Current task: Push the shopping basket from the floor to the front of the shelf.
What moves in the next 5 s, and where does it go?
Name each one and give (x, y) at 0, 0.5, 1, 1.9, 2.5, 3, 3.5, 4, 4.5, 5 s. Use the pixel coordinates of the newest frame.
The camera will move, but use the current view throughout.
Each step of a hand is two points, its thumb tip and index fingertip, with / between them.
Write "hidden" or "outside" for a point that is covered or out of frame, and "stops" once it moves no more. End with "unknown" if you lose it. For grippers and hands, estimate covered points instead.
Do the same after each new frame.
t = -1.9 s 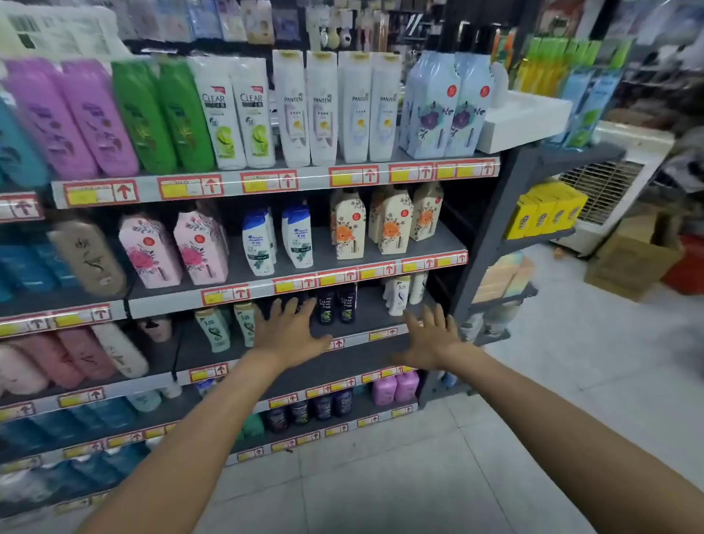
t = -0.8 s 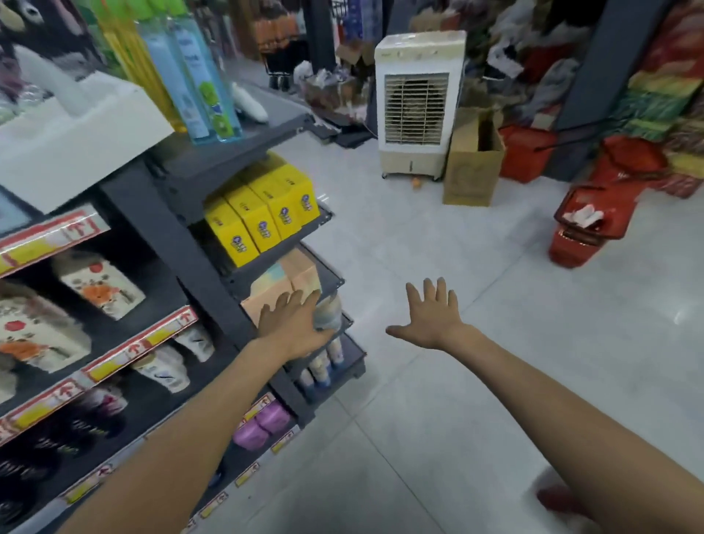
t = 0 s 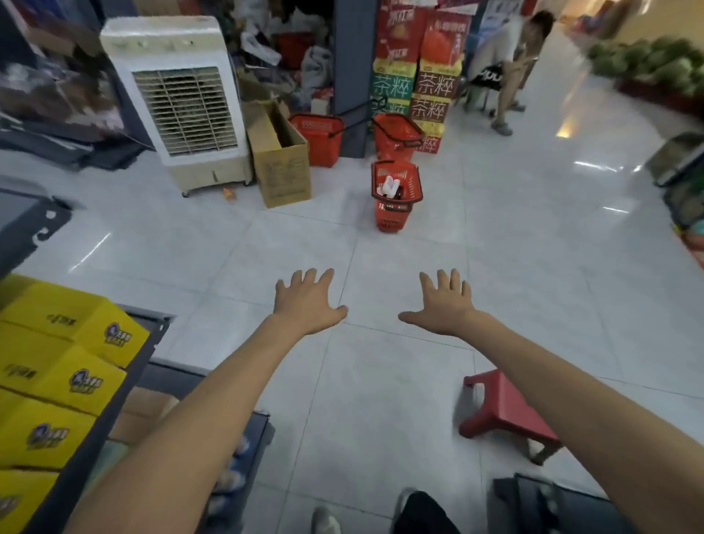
left hand: (346, 306)/(330, 267) (383, 246)/(371, 217) (408, 196)/(397, 175) (450, 116)/(442, 105) (468, 100)/(458, 92) (442, 92)/(430, 86) (414, 87)/(398, 87) (402, 92)/(386, 95) (413, 107)/(402, 118) (416, 152)/(411, 163)
right hand: (400, 313)/(426, 273) (425, 265)/(449, 239) (446, 216)/(464, 198) (469, 133)/(485, 122) (488, 108)/(497, 101) (464, 99)/(469, 93) (436, 92)/(434, 86) (413, 87)/(401, 84) (419, 93)/(404, 91) (412, 132)/(401, 135)

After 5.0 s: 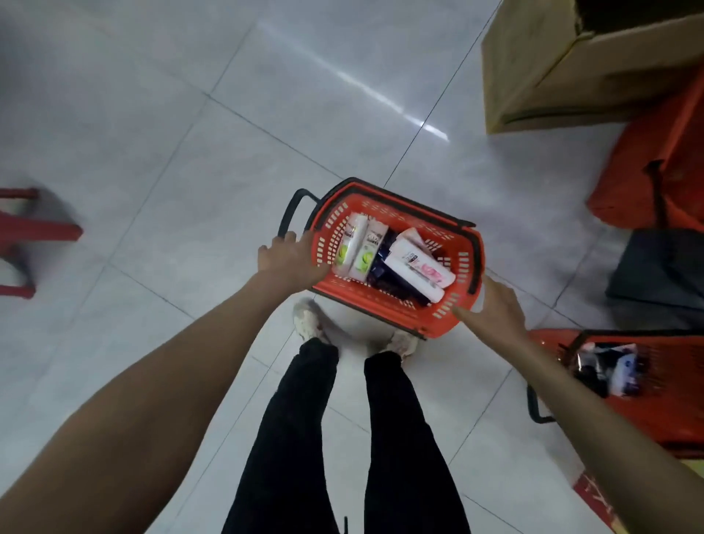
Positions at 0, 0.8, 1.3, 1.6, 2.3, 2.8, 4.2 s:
red shopping basket: (394, 259) (393, 255) (381, 277) (342, 290) (120, 160) (28, 35) outside
left hand: (330, 263)/(310, 238) (326, 232)/(315, 226) (312, 260)/(304, 251) (263, 260)/(252, 253) outside outside outside
right hand: (447, 307)/(469, 282) (452, 282)/(476, 283) (459, 302)/(467, 300) (439, 310)/(450, 304) (255, 89)/(269, 78) outside outside

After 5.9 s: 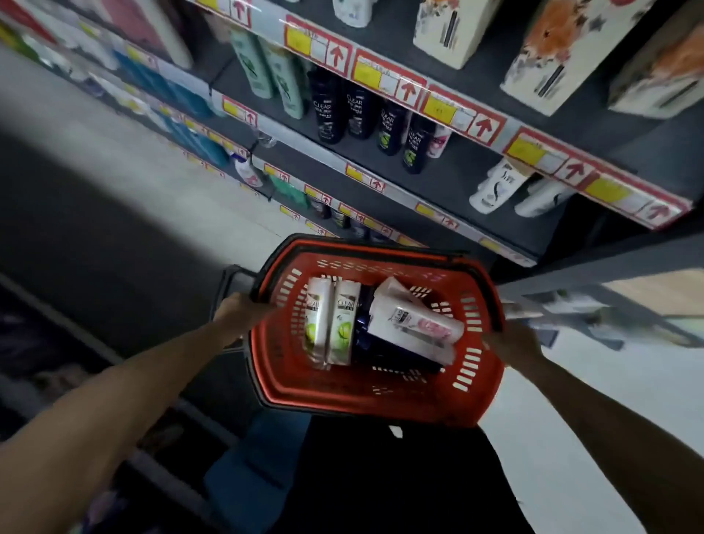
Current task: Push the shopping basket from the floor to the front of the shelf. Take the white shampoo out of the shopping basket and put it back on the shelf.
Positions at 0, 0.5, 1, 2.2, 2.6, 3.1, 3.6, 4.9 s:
red shopping basket: (376, 330) (342, 321) (335, 319) (343, 304) stops
right hand: (482, 337)/(493, 348) (445, 343)/(451, 359) (393, 352)/(400, 365) (385, 325)/(396, 326) (354, 326)/(371, 313) (349, 325)/(363, 297) (364, 321)/(369, 296) (342, 311)/(349, 288)

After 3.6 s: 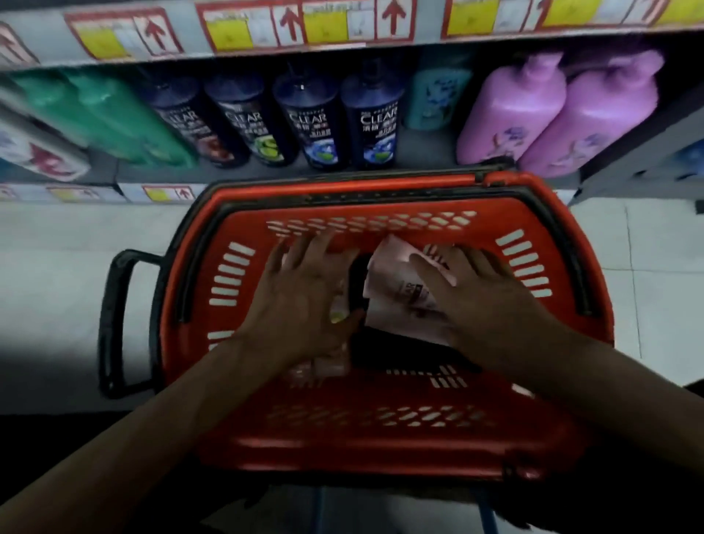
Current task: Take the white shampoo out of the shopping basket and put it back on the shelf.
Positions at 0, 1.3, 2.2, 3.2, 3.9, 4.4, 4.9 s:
white Clear shampoo bottle with lime label: (294, 305) (294, 305) (294, 305) (294, 305) (293, 302) (275, 294) (272, 239)
left hand: (362, 310)/(350, 248) (295, 325)/(275, 250) (402, 311)/(369, 233) (344, 305)/(337, 268) (316, 314)/(290, 301) (306, 291)/(278, 268) (328, 234)/(298, 214)
right hand: (448, 331)/(425, 260) (393, 353)/(374, 256) (450, 311)/(426, 290) (464, 339)/(447, 315) (415, 346)/(396, 322) (365, 344)/(365, 305) (268, 351)/(295, 259)

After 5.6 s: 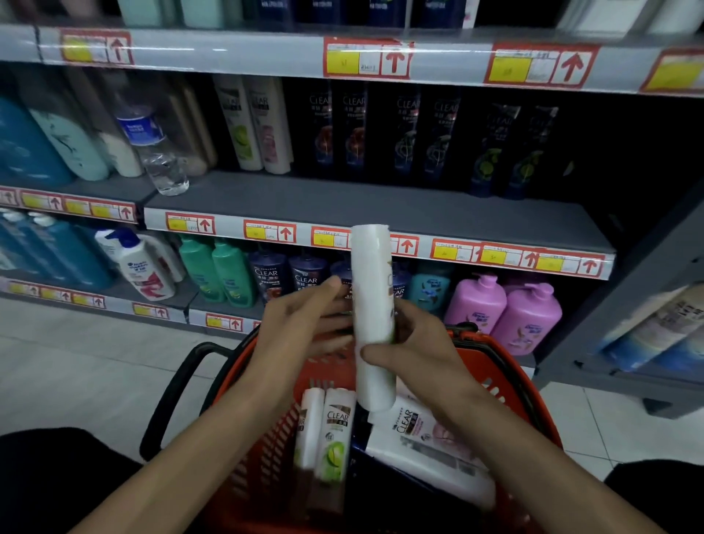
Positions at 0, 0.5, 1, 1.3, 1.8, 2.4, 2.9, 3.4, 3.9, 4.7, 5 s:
white Clear shampoo bottle with lime label: (373, 317) (354, 280) (241, 196) (208, 174) (220, 140) (230, 126) (227, 135) stops
left hand: (337, 280)/(353, 290) (319, 299)/(332, 275) (262, 261)/(243, 218) (228, 221)/(217, 190) (230, 182)/(218, 158) (237, 166)/(220, 150) (218, 194)/(205, 152) (279, 244)/(261, 192) (347, 426)/(338, 369) (348, 457)/(330, 438) (349, 447)/(336, 444)
right hand: (360, 356)/(365, 307) (338, 315)/(352, 272) (208, 231)/(267, 197) (218, 212)/(230, 194) (220, 184)/(229, 164) (237, 174)/(250, 162) (245, 196)/(265, 160) (323, 275)/(359, 187) (390, 444)/(396, 362) (431, 468)/(408, 423) (430, 465)/(405, 415)

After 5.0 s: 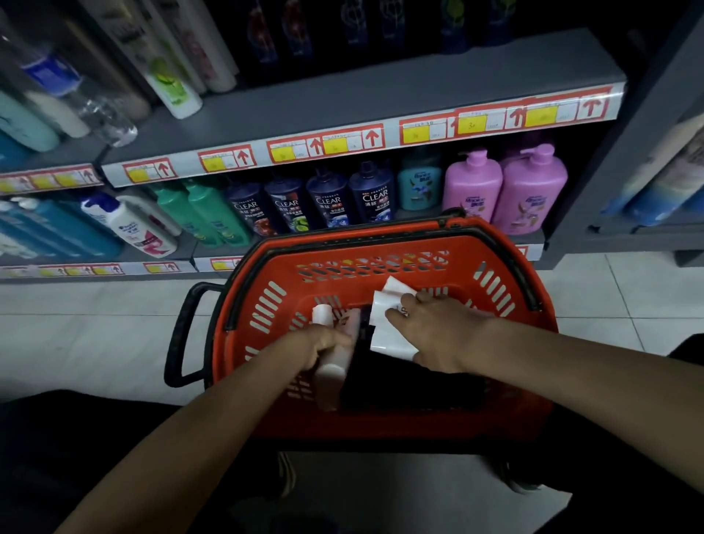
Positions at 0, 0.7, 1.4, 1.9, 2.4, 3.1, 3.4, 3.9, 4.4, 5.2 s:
white Clear shampoo bottle with lime label: (338, 355) (313, 248) (370, 241) (360, 212) (269, 192) (124, 117) (111, 76) (130, 62) (131, 68) (131, 68)
left hand: (352, 348)/(343, 348) (325, 269)/(316, 260) (303, 229)/(325, 225) (292, 219)/(306, 211) (285, 231)/(267, 189) (147, 165)/(127, 144) (131, 118)/(103, 87) (163, 136)/(131, 82) (163, 143)/(135, 100) (175, 178)/(140, 105)
right hand: (421, 350)/(395, 312) (333, 250)/(336, 259) (344, 233)/(344, 244) (356, 199)/(342, 212) (267, 187)/(283, 165) (138, 150)/(145, 141) (132, 115)/(137, 99) (145, 94)/(152, 75) (168, 125)/(185, 79) (254, 211)/(248, 97)

